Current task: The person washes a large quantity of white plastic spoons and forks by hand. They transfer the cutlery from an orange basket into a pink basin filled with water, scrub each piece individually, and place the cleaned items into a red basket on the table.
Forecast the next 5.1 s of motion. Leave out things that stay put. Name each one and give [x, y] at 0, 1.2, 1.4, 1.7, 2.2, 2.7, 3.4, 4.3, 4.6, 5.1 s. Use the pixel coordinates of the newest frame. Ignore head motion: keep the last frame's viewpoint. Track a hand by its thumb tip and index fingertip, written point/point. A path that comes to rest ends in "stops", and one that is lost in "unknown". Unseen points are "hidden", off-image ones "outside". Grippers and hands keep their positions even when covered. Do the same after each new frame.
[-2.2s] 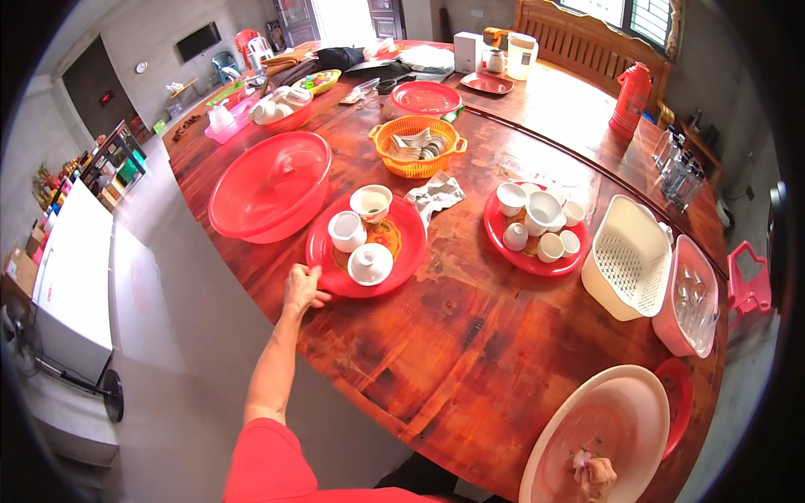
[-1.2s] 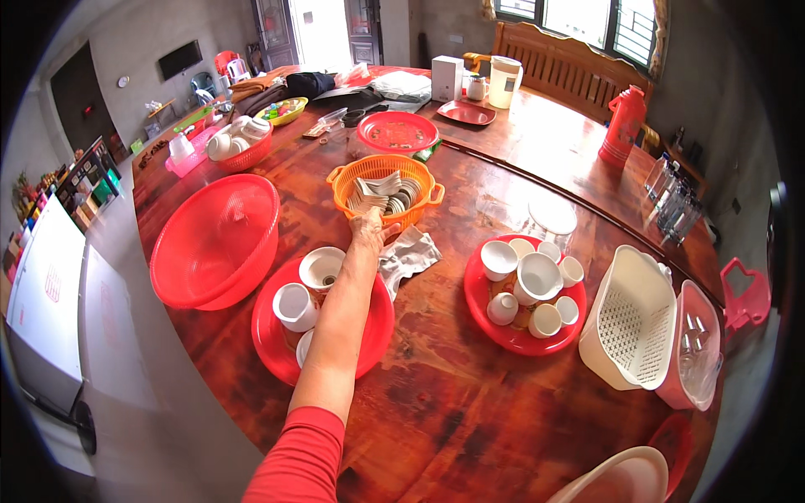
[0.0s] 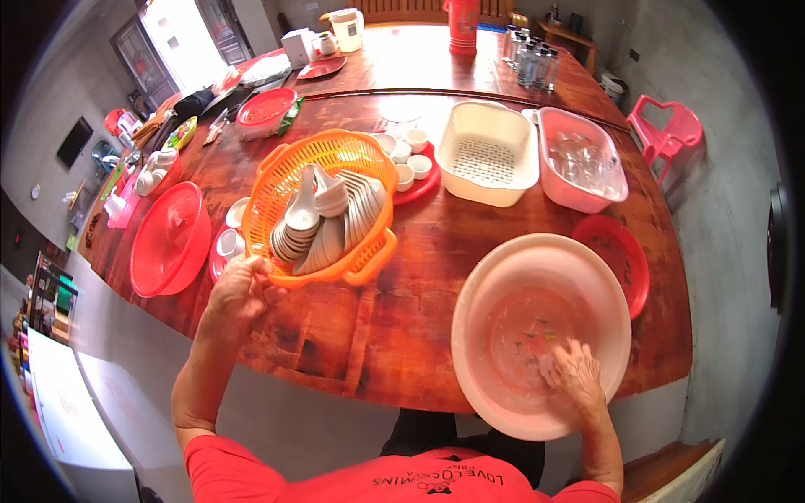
orange plastic basket: [321, 210] [464, 324] [456, 329] [478, 329] [479, 330] [482, 330] [487, 327] [498, 324] [499, 324] [497, 335]
pale pink dishcloth: [550, 367] [559, 401] stops
small stack of white spoons: [330, 192] [330, 192] [330, 192] [473, 291] [572, 325] [572, 331] [573, 339] stops
thick stack of white spoons: [297, 224] [297, 224] [297, 224] [297, 224] [297, 224] [297, 224] [438, 310] [468, 298] [476, 300] [538, 299]
left hand: [266, 269]/[275, 256] [401, 351]/[423, 320] [408, 358]/[421, 321] [422, 363]/[431, 327] [417, 360]/[430, 330] [429, 359]/[433, 325] [439, 359]/[438, 323] [447, 359]/[437, 319] [449, 359]/[439, 319] [456, 359]/[440, 317]
right hand: [555, 364]/[561, 358] [527, 342]/[549, 286] [498, 349]/[496, 299] [482, 334]/[472, 309] [570, 344]/[571, 322] [535, 346]/[546, 299] [448, 361]/[444, 304] [448, 359]/[437, 323] [453, 358]/[448, 325] [539, 342]/[549, 287]

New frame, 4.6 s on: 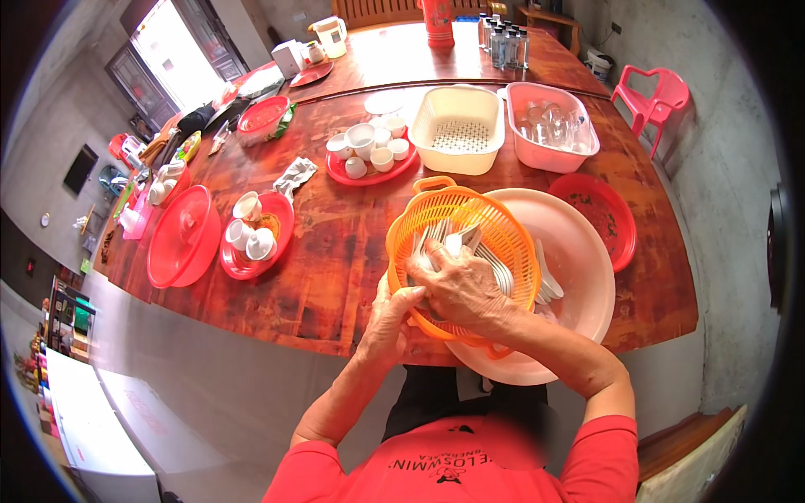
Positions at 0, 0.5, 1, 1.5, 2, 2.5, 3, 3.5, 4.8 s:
orange plastic basket: [463, 258] [461, 267] [410, 256] [392, 260] [418, 262] [432, 264] [444, 265] [454, 268] [424, 263]
thick stack of white spoons: [447, 245] [486, 223] [564, 238] [492, 271] [503, 276] stops
stack of white spoons: hidden [447, 258] [447, 258] [447, 258] [447, 258] [459, 278] [469, 280] [470, 266] [547, 283]
left hand: [418, 291]/[413, 263] [422, 289]/[412, 260] [354, 288]/[357, 262] [331, 294]/[337, 269] [369, 298]/[363, 270] [399, 310]/[381, 272] [410, 307]/[395, 272] [411, 304]/[404, 274] [368, 300]/[371, 278]
right hand: [426, 295]/[417, 263] [492, 261]/[487, 206] [572, 267]/[568, 223] [494, 302]/[477, 283] [532, 267]/[524, 247] [415, 279]/[436, 218] [435, 282]/[432, 251] [451, 268]/[446, 255] [529, 264]/[526, 257]

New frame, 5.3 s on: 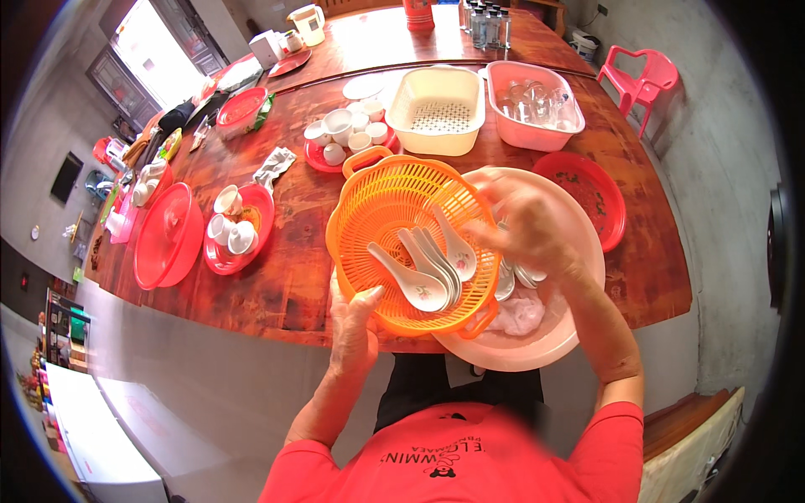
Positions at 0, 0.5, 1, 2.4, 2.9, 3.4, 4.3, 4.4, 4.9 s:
orange plastic basket: [414, 245] [427, 243] [437, 243] [304, 238] [283, 248] [226, 260] [349, 258] [351, 257] [333, 260]
red patterned plate: [585, 196] [585, 196] [585, 196] [587, 199] [647, 215] [403, 161] [362, 279] stops
pale pink dishcloth: [517, 313] [517, 313] [517, 313] [517, 313] [517, 313] [517, 313] [517, 313] [517, 313] [492, 320]
bunch of several white spoons: [426, 267] [433, 263] [445, 255] [533, 293] stops
left hand: [375, 290]/[364, 260] [406, 295]/[367, 257] [415, 303]/[361, 261] [266, 283]/[289, 261] [253, 293]/[269, 271] [195, 322]/[195, 298] [291, 268]/[293, 262] [295, 268]/[295, 261] [426, 279]/[427, 266]
right hand: [472, 233]/[479, 184] [425, 281]/[438, 207] [441, 268]/[446, 232] [609, 227]/[619, 235] [673, 255]/[675, 259] [481, 161]/[475, 149] [437, 201]/[429, 189] [480, 207]/[474, 196] [512, 321]/[510, 314]

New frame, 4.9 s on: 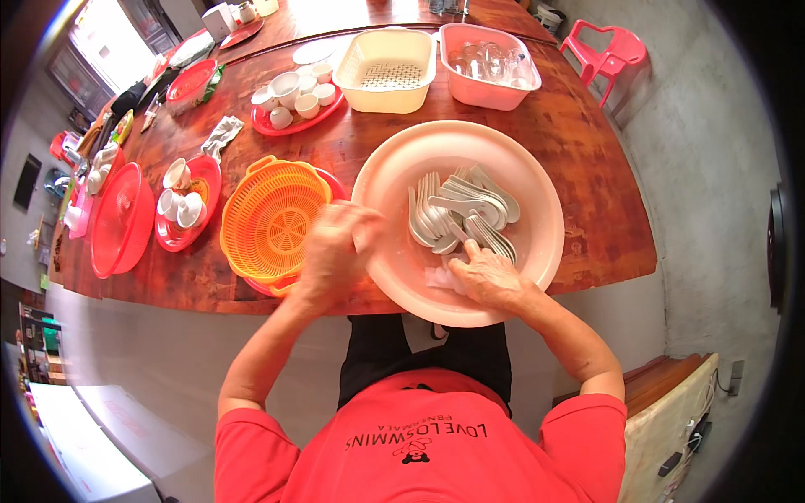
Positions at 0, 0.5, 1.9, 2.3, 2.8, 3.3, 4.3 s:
pale pink dishcloth: [445, 277] [461, 276] [449, 217] [459, 249] [438, 213] [476, 200] [437, 192]
white soup spoon: hidden hidden [449, 199] [451, 200] [452, 190] [461, 210] [443, 185]
left hand: [370, 234]/[370, 220] [463, 250]/[470, 239] [429, 202]/[453, 230] [431, 197]/[443, 212] [440, 200]/[451, 203] [451, 211]/[459, 213] [417, 195]/[441, 197]
right hand: [466, 277]/[464, 271] [464, 286]/[462, 281] [451, 216]/[447, 212] [463, 273]/[463, 263] [450, 222]/[444, 204] [480, 188]/[475, 189] [442, 206]/[438, 197]

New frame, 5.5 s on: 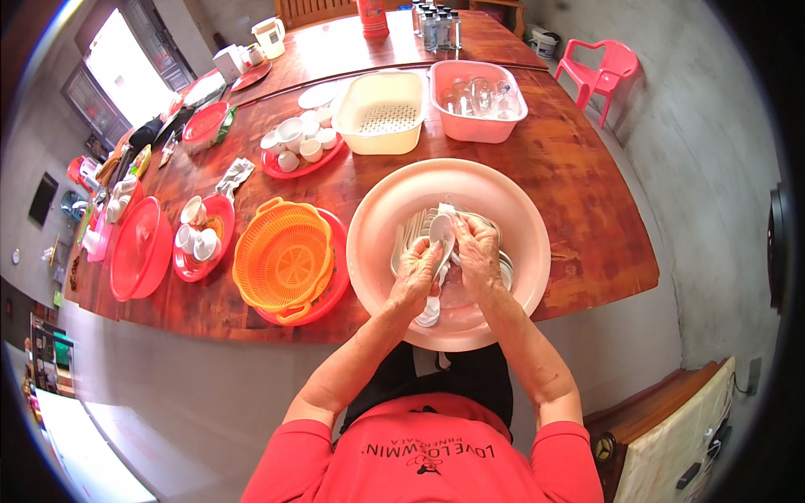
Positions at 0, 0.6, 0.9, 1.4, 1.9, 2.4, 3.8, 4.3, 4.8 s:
pale pink dishcloth: [450, 216] [445, 273] [444, 269] [439, 289] [413, 294] [450, 261] [432, 285] [422, 235] [435, 304]
white soup spoon: [441, 236] [447, 228] [444, 224] [304, 254] [307, 272] stops
white soup spoon: [429, 311] [429, 311] [429, 311] [429, 311] [429, 311] [439, 263] [405, 250] [417, 252] [414, 257]
left hand: [440, 242]/[444, 242] [438, 232]/[437, 216] [441, 236]/[439, 211] [298, 256]/[296, 246] [367, 248]/[367, 235] [443, 261]/[436, 252] [405, 239]/[416, 242] [414, 233]/[424, 232] [403, 239]/[414, 240]
right hand: [448, 218]/[441, 216] [450, 277]/[447, 272] [448, 282]/[444, 276] [445, 292]/[447, 291] [436, 306]/[420, 296] [436, 272]/[444, 268] [438, 285]/[433, 274] [426, 237]/[426, 231] [445, 308]/[444, 297]

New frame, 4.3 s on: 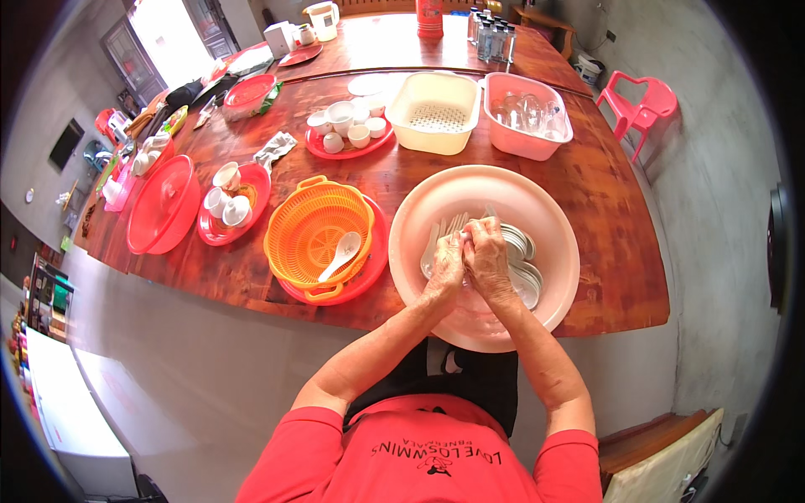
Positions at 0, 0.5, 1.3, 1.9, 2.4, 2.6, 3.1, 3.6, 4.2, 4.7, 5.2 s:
pale pink dishcloth: [465, 236] [464, 306] [469, 233] [469, 227] [482, 275] [469, 225] [457, 281] [478, 306] [477, 314] [473, 305] hidden
white soup spoon: [463, 251] [457, 256] [464, 255] [468, 264] [452, 256] [465, 265] [461, 255] [483, 264] [332, 241] [325, 244] [325, 244]
left hand: [459, 233]/[466, 234] [445, 238]/[454, 240] [452, 228]/[478, 243] [449, 229]/[468, 224] [437, 224]/[456, 231] [452, 225]/[474, 227] [439, 224]/[466, 240] [490, 269]/[477, 252] [334, 226]/[328, 228] [442, 243]/[446, 237] [502, 280]/[506, 274]
right hand: [469, 239]/[470, 233] [472, 312]/[473, 301] [468, 242]/[474, 229] [471, 228]/[479, 217] [484, 274]/[488, 268] [467, 224]/[471, 221] [463, 290]/[467, 286] [477, 309]/[471, 304] [484, 312]/[481, 310] [475, 319]/[477, 312] [524, 291]/[524, 284]

